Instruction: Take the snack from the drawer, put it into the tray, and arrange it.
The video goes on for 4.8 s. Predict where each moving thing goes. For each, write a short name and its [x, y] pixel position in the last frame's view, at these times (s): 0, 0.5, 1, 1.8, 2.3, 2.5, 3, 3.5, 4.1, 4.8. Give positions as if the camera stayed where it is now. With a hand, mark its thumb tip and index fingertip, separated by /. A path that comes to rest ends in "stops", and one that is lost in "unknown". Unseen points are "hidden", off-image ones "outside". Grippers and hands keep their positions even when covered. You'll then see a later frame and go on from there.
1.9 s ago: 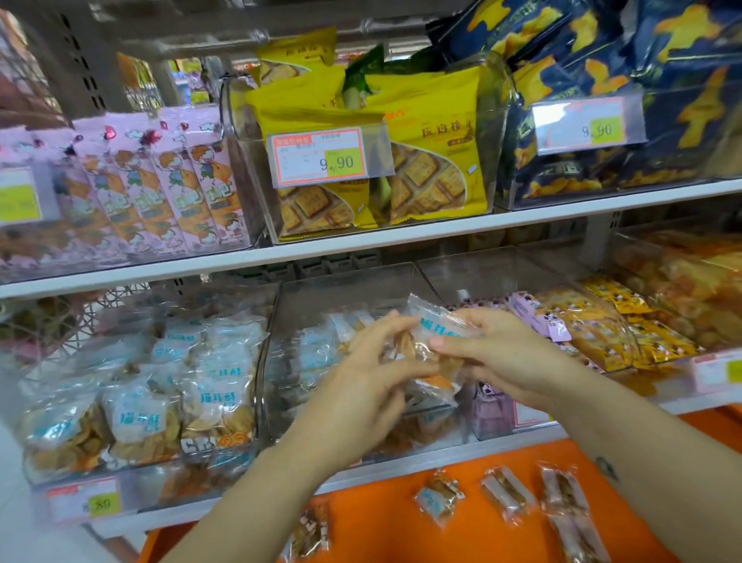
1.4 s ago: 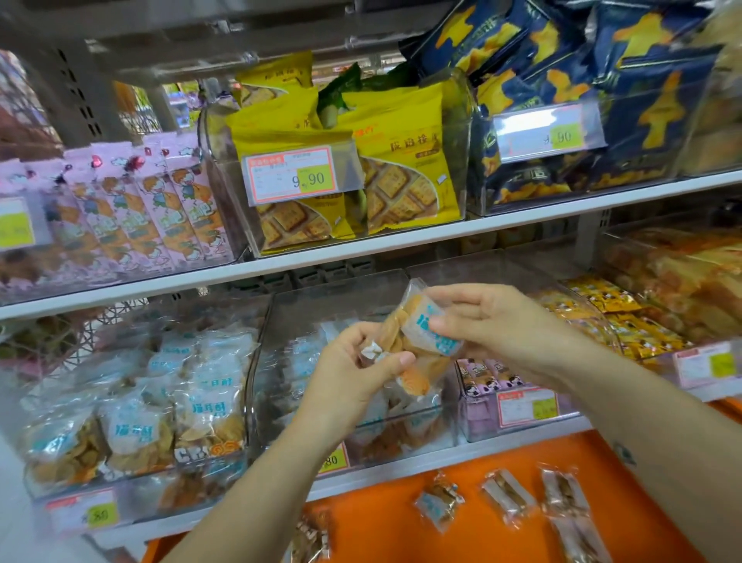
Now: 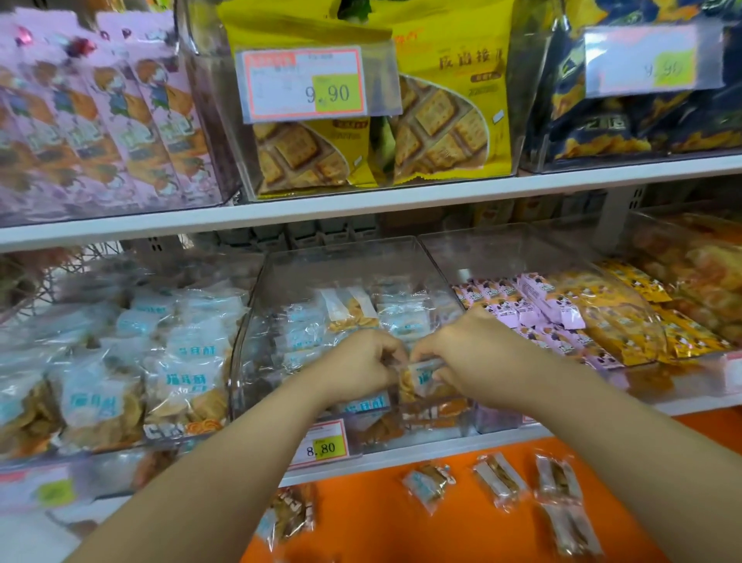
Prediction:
clear snack packet with teal label: [429, 385] [423, 399] [429, 396] [414, 405] [406, 423] stops
clear snack packet with teal label: [348, 309] [348, 309] [348, 309] [348, 309] [348, 309] [348, 309] [348, 309] [327, 288] [302, 270] [295, 268]
left hand: [396, 375]/[406, 373] [398, 367]/[405, 375] [408, 388]/[411, 375] [378, 388]/[390, 367] [352, 389]/[382, 375] [351, 398]/[375, 388] [283, 374]/[297, 354] [241, 354]/[256, 335] [242, 353]/[257, 344] [238, 354]/[252, 351]
right hand: [433, 357]/[397, 350] [434, 368]/[406, 370] [470, 372]/[442, 374] [427, 384]/[400, 377] [414, 419]/[390, 385] [416, 420]/[397, 385] [364, 358]/[365, 342] [340, 295]/[335, 282] [316, 284]/[321, 269] [318, 272]/[309, 272]

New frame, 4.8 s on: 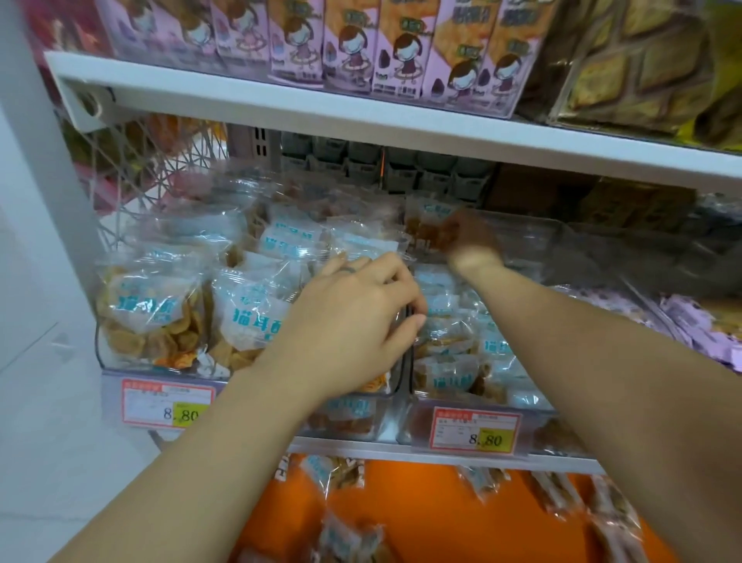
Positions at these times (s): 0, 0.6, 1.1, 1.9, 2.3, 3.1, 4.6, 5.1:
clear snack packet with teal label: hidden hidden outside outside outside outside [564, 293] [650, 267]
clear snack packet with teal label: hidden hidden outside outside outside outside [572, 328] [536, 355]
left hand: [426, 313]/[422, 311] [474, 479]/[485, 463] [362, 559]/[369, 509] outside/[364, 539] outside outside [571, 275]/[520, 252] [589, 285]/[548, 213]
right hand: [445, 236]/[434, 234] [515, 486]/[504, 479] unknown

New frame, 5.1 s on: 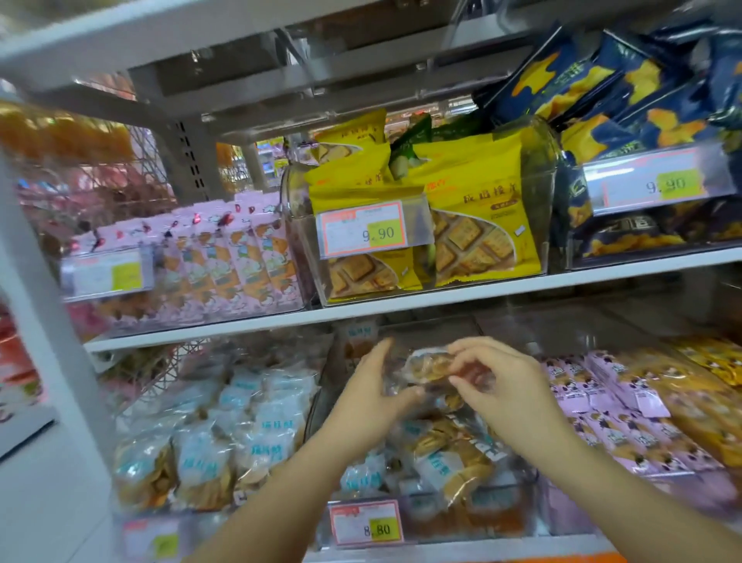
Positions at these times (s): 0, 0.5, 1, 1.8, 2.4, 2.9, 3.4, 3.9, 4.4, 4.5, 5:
clear snack packet with teal label: [427, 367] [339, 408] [334, 405] [343, 416] [310, 432] [338, 357] [337, 357] [332, 361] [327, 362] [333, 362] [327, 371]
clear snack packet with teal label: [481, 432] [481, 432] [470, 440] [438, 456] hidden hidden hidden hidden hidden hidden hidden
left hand: [424, 381]/[396, 332] [350, 400]/[331, 376] [356, 395]/[337, 379] [384, 416]/[384, 404] [349, 448]/[341, 393] [309, 390]/[318, 373] [308, 392]/[320, 376] stops
right hand: [455, 380]/[452, 378] [416, 411]/[408, 389] [437, 434]/[433, 440] [390, 441]/[359, 403] [341, 449]/[336, 391] [355, 358]/[368, 322] [352, 362]/[357, 317] [344, 371]/[346, 322] [369, 371]/[341, 354] [367, 377]/[347, 355] [424, 363]/[426, 357]

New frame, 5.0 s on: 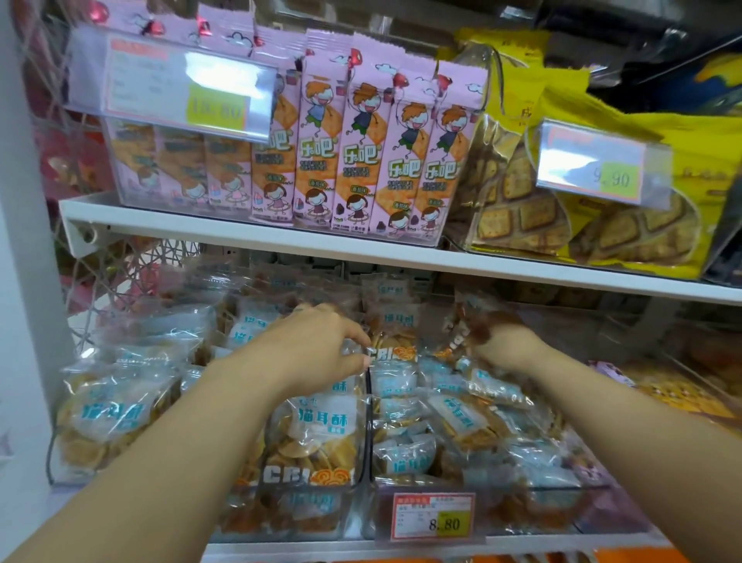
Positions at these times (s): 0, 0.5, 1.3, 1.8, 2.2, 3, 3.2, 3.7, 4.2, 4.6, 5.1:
clear snack packet with teal label: [466, 329] [416, 352] [401, 342] [395, 334] [392, 337] [397, 339] hidden hidden hidden hidden hidden
clear snack packet with teal label: [496, 390] hidden hidden hidden hidden [472, 363] [456, 352] [422, 359] [404, 359] [405, 361] hidden
clear snack packet with teal label: [459, 418] [459, 418] [459, 418] [459, 418] [459, 418] [459, 418] [459, 418] [459, 418] [459, 418] [458, 425] [402, 374]
left hand: [374, 355]/[377, 336] [437, 363]/[435, 314] [370, 349]/[376, 326] [370, 348]/[376, 328] [370, 349]/[377, 332] [381, 345]/[390, 329] [434, 356]/[402, 357] [415, 331]/[420, 311] [383, 335]/[397, 326] [390, 343]/[400, 334] [378, 321]/[380, 309]
right hand: [466, 342]/[464, 336] [415, 369]/[402, 335] [412, 333]/[411, 310] [409, 325]/[416, 286] [396, 360]/[380, 311] [474, 329]/[466, 315] [475, 310]/[469, 304] [419, 338]/[413, 323] [434, 331]/[443, 321] [474, 424]/[426, 375] [404, 370]/[429, 374]

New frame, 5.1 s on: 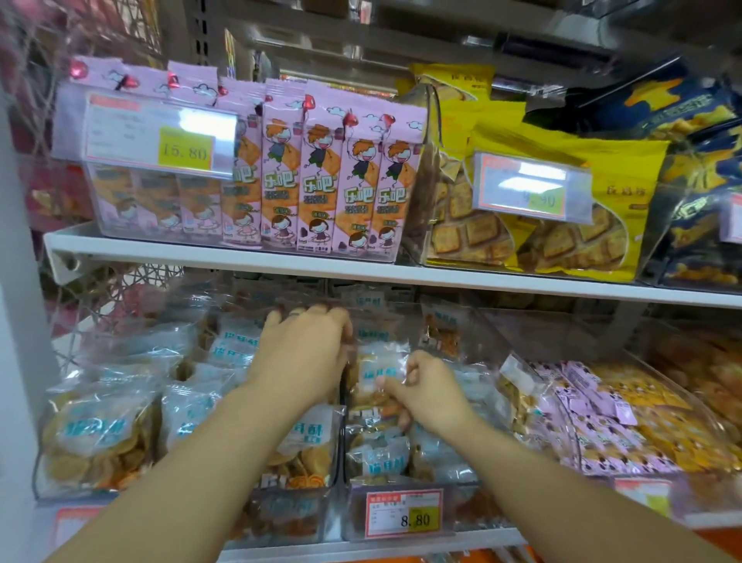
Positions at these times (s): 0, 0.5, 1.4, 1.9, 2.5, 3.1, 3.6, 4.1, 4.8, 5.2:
clear snack packet with teal label: [376, 381] [378, 380] [421, 382] [421, 382] [421, 382] hidden hidden hidden hidden hidden
clear snack packet with teal label: [522, 391] [517, 402] [509, 421] [484, 403] [472, 411] [378, 379] [387, 386] [384, 387] hidden hidden
clear snack packet with teal label: [443, 330] [443, 330] [443, 330] [443, 330] [443, 330] [443, 330] [445, 328] [455, 316] [381, 396] [378, 395]
left hand: [350, 332]/[352, 321] [356, 337]/[365, 331] [545, 448]/[519, 419] [516, 430]/[488, 409] [459, 433]/[465, 415] [378, 420]/[388, 381] [383, 382]/[384, 361] [374, 379]/[371, 345] [343, 486]/[360, 401] [346, 414]/[381, 357]
right hand: [378, 377]/[401, 380] [469, 363]/[487, 318] [541, 377]/[527, 404] [525, 427]/[476, 411] [479, 433]/[490, 374] [380, 399]/[394, 371] [442, 344]/[448, 348] [461, 331]/[465, 326] [394, 442]/[398, 389] [392, 435]/[399, 380]

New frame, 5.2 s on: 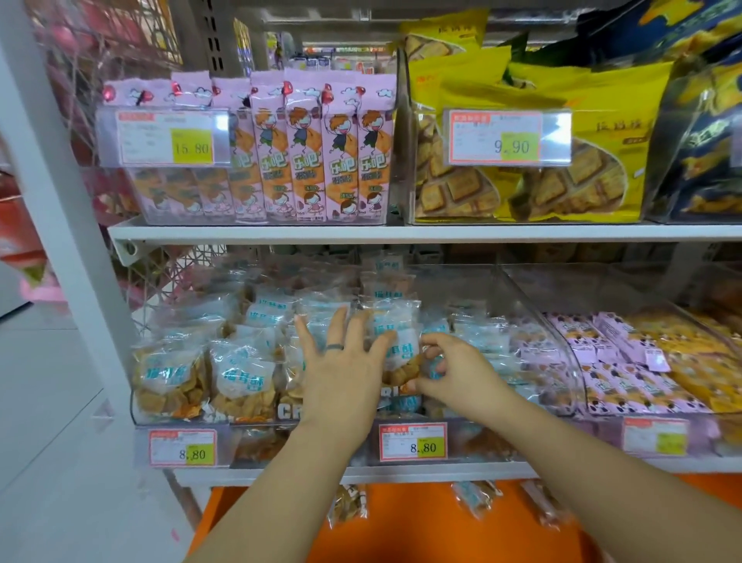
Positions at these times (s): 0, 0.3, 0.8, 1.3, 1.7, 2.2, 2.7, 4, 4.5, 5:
clear snack packet with teal label: [477, 496] [477, 496] [477, 496] [477, 496] [477, 496] [487, 500] hidden outside outside [509, 395]
clear snack packet with white back: [543, 504] [543, 504] [543, 504] [543, 504] [543, 504] [543, 504] [474, 509] outside [480, 543] [493, 328]
clear snack packet with white back: [604, 509] [604, 509] [604, 509] [604, 509] [604, 509] [609, 508] [507, 543] outside [554, 551] [574, 334]
clear snack packet with white back: [619, 553] [619, 553] [619, 553] [619, 553] [619, 553] outside outside outside outside hidden
left hand: [362, 362]/[390, 312] [368, 397]/[383, 362] [405, 517]/[417, 497] outside/[451, 559] outside/[489, 543] [485, 560]/[495, 513] [462, 556]/[458, 522] outside/[457, 558] outside/[488, 477] [521, 375]/[503, 294]
right hand: [404, 380]/[412, 334] [443, 384]/[436, 353] [484, 536]/[473, 527] outside/[499, 544] [549, 562]/[556, 533] [596, 559]/[594, 506] outside/[495, 520] outside/[511, 544] outside/[530, 509] [539, 352]/[547, 308]

